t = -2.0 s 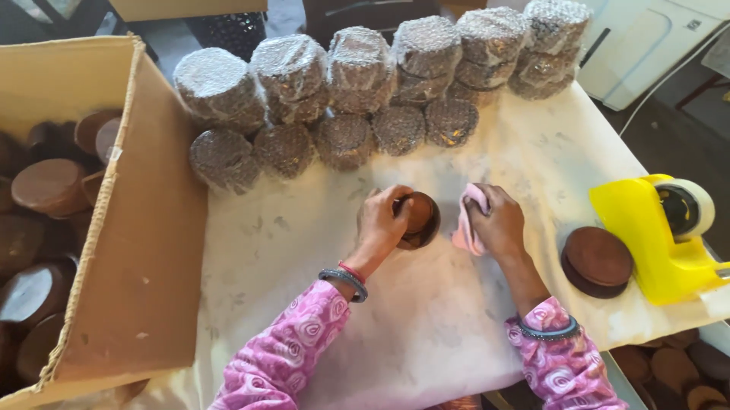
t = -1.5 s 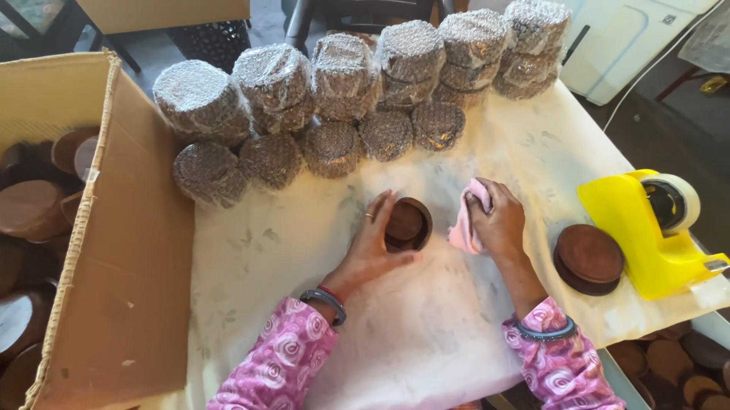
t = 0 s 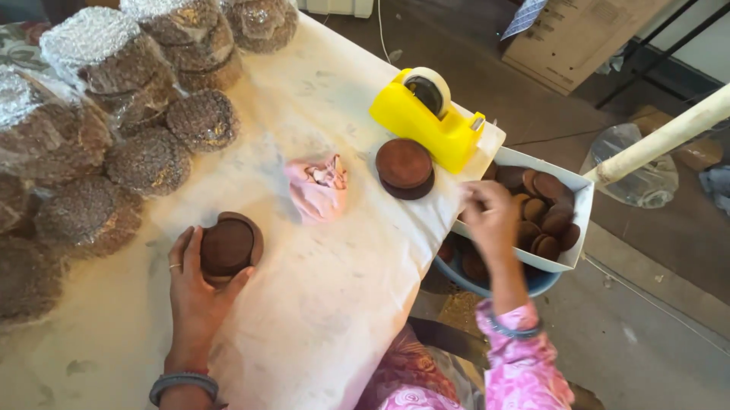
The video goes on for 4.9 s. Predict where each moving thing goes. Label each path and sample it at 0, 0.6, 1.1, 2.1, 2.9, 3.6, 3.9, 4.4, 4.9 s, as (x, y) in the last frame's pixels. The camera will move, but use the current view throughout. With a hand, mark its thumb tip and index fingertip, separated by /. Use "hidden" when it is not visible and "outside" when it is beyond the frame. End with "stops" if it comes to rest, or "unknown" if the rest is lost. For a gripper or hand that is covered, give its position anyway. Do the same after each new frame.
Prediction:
pink cloth: (316, 188) (316, 188) (316, 188) (316, 188) (316, 188) (316, 188) (316, 188) (316, 188) (223, 205)
round dark wooden coaster: hidden hidden hidden hidden (372, 212) (340, 227) (297, 249) (167, 311) (158, 308)
round dark wooden coaster: hidden hidden hidden hidden hidden (344, 251) (331, 265) (298, 300) (298, 300)
left hand: (250, 270)/(196, 227) (239, 264)/(187, 220) (239, 263)/(189, 220) (240, 262)/(188, 223) (234, 261)/(182, 221) (230, 265)/(159, 224) (142, 296)/(159, 260) (100, 306)/(169, 262) (80, 313)/(154, 254)
right hand: (468, 196)/(465, 186) (530, 215)/(520, 195) (523, 216)/(519, 196) (521, 203)/(535, 194) (372, 219)/(362, 199) (340, 250)/(340, 204) (303, 282)/(283, 225) (273, 209)/(256, 165) (219, 232)/(203, 191)

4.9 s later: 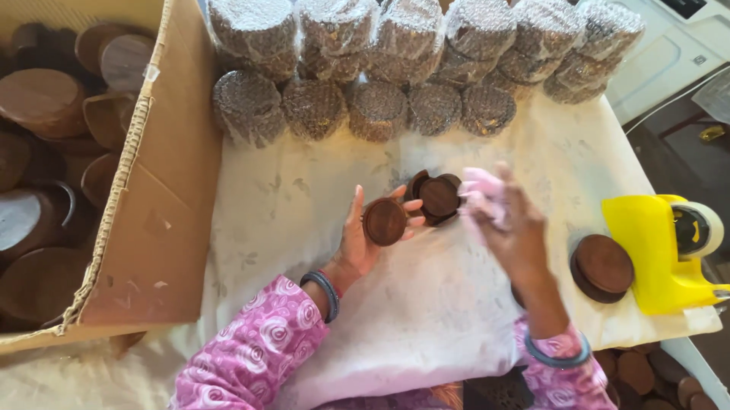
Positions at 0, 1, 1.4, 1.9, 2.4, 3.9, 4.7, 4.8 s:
pink cloth: (482, 196) (376, 211) (368, 208) (368, 212) (366, 209) (379, 219) (366, 202) (375, 193)
round dark wooden coaster: (384, 221) (360, 204) (361, 201) (363, 197) hidden (361, 213) (364, 219) (365, 220)
left hand: (357, 187)/(406, 188) (336, 179)/(376, 172) (339, 183)/(380, 176) (337, 182)/(371, 169) (335, 185)/(371, 173) (341, 183)/(369, 191) (341, 183)/(383, 188) (354, 185)/(390, 187)
right hand: (471, 210)/(488, 179) (369, 242)/(361, 227) (364, 244)/(353, 222) (363, 247)/(354, 222) (363, 245)/(356, 220) (386, 221)/(379, 194) (367, 234)/(356, 205) (374, 220)/(369, 188)

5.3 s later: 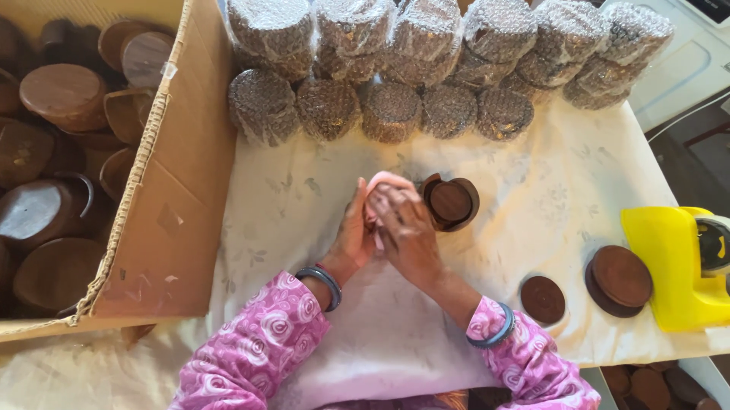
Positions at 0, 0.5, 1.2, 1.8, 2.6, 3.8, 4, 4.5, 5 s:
pink cloth: (382, 191) (369, 216) (383, 210) (364, 252) (372, 276) hidden hidden (369, 249) (376, 265)
round dark wooden coaster: hidden hidden (372, 219) (360, 204) (454, 197) stops
round dark wooden coaster: (542, 300) (542, 300) (542, 300) (542, 300) (542, 300) (542, 300) (542, 300) (557, 290) (327, 198)
left hand: (356, 179)/(397, 186) (349, 178)/(383, 172) (368, 183)/(389, 166) (347, 175)/(360, 162) (452, 185)/(471, 166) (509, 257)/(539, 217) (533, 299)/(574, 270) (553, 300)/(565, 290) (300, 169)/(340, 169)
right hand: (378, 232)/(369, 201) (377, 235)/(366, 201) (385, 219)/(385, 188) (368, 264)/(361, 248) (368, 264)/(371, 253) (376, 258)/(376, 240) (371, 260)/(372, 242) (366, 260)/(366, 242) (373, 271)/(362, 256)

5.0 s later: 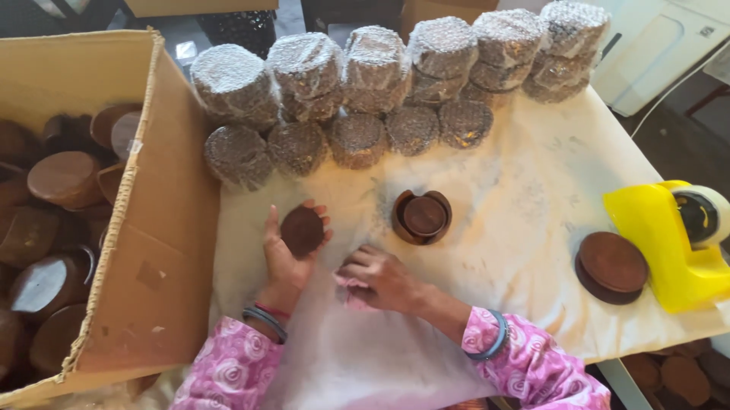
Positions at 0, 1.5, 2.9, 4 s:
pink cloth: (354, 289) (333, 249) (321, 286) (515, 236)
round dark wooden coaster: (302, 231) (341, 239) hidden (358, 231)
left hand: (271, 209)/(309, 202) (315, 217)/(350, 202) (320, 225)/(351, 208) (341, 224)/(352, 224)
right hand: (352, 296)/(339, 282) (360, 260)/(343, 233) (336, 289)/(321, 258) (419, 240)/(414, 191)

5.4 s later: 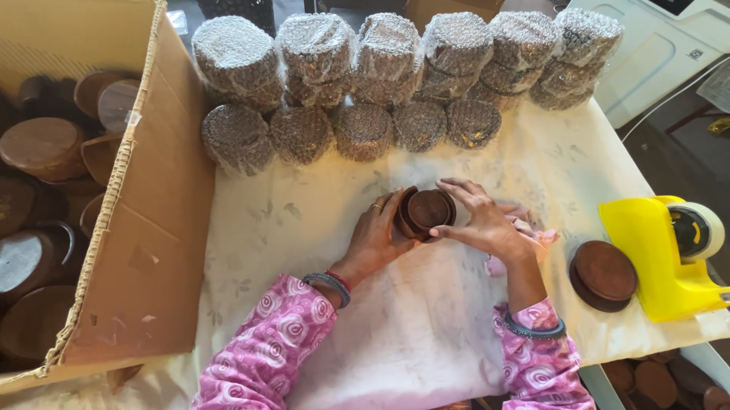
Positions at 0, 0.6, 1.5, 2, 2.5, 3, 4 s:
round wooden coaster holder: (424, 216) (425, 219) (407, 218) stops
round dark wooden coaster: (428, 210) (424, 212) (403, 212) stops
left hand: (417, 244)/(400, 187) (417, 245)/(404, 187) (399, 231)/(393, 187) (401, 232)/(392, 192) (413, 235)/(394, 181) (415, 242)/(393, 181) (404, 243)/(392, 178)
right hand: (435, 236)/(440, 184) (449, 205)/(450, 203) (436, 213)/(429, 208) (437, 219)/(428, 205) (443, 212)/(427, 192) (422, 211)/(423, 191) (401, 240)/(407, 190)

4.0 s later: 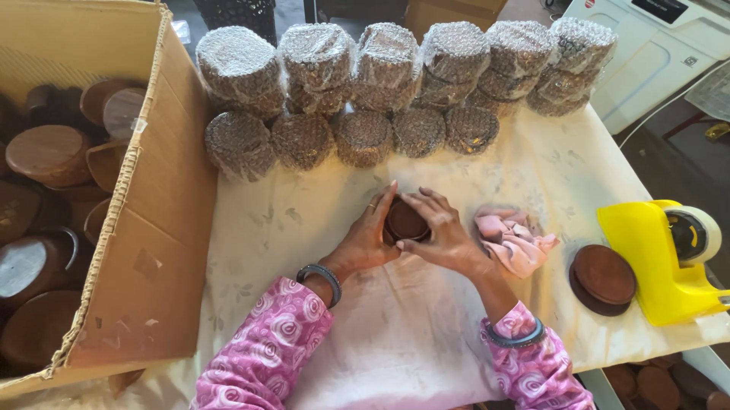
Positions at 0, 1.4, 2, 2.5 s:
right hand: (400, 244)/(406, 195) (436, 215)/(433, 210) (430, 209)/(427, 192) (431, 205)/(430, 192)

